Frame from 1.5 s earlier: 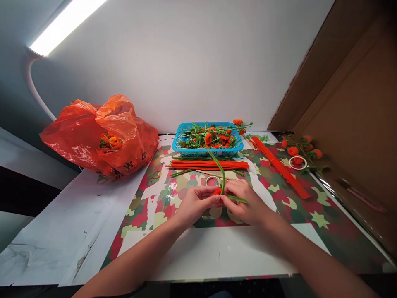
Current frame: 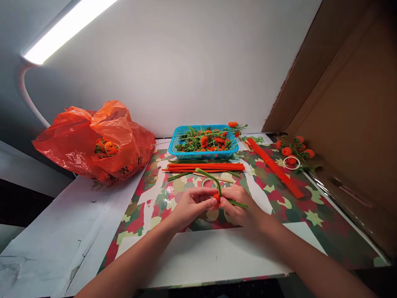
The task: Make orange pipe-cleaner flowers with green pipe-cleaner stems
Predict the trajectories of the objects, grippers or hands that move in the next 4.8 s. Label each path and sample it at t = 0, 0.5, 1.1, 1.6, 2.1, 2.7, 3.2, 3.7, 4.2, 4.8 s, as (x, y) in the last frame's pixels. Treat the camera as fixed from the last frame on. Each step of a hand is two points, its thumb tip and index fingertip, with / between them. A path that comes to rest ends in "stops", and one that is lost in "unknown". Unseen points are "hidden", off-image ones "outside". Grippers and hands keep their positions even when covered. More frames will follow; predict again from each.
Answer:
orange pipe-cleaner flower with green stem: (218, 198) (220, 198) (221, 196) (213, 193) (212, 193) (215, 197) (216, 197) (215, 198) (212, 194) (210, 190)
left hand: (218, 201)/(220, 193) (218, 206)/(221, 199) (215, 210)/(222, 215) (213, 196)/(209, 190) (212, 190)/(213, 192) (215, 194)/(215, 198) (217, 198)/(219, 201) (217, 198)/(222, 200) (215, 193)/(217, 194) (213, 191)/(214, 188)
right hand: (221, 198)/(223, 212) (221, 196)/(228, 209) (222, 197)/(231, 207) (221, 185)/(216, 187) (215, 196)/(214, 197) (213, 200)/(215, 205) (211, 205)/(221, 210) (212, 205)/(218, 211) (214, 200)/(218, 204) (216, 194)/(216, 199)

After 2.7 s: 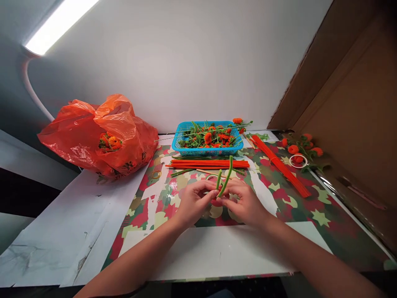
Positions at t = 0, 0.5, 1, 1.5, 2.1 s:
orange pipe-cleaner flower with green stem: (219, 194) (220, 194) (219, 195) (216, 191) (215, 187)
left hand: (220, 191)/(220, 195) (222, 195)/(224, 198) (222, 195)/(227, 197) (220, 190)/(221, 191) (217, 188)/(218, 185)

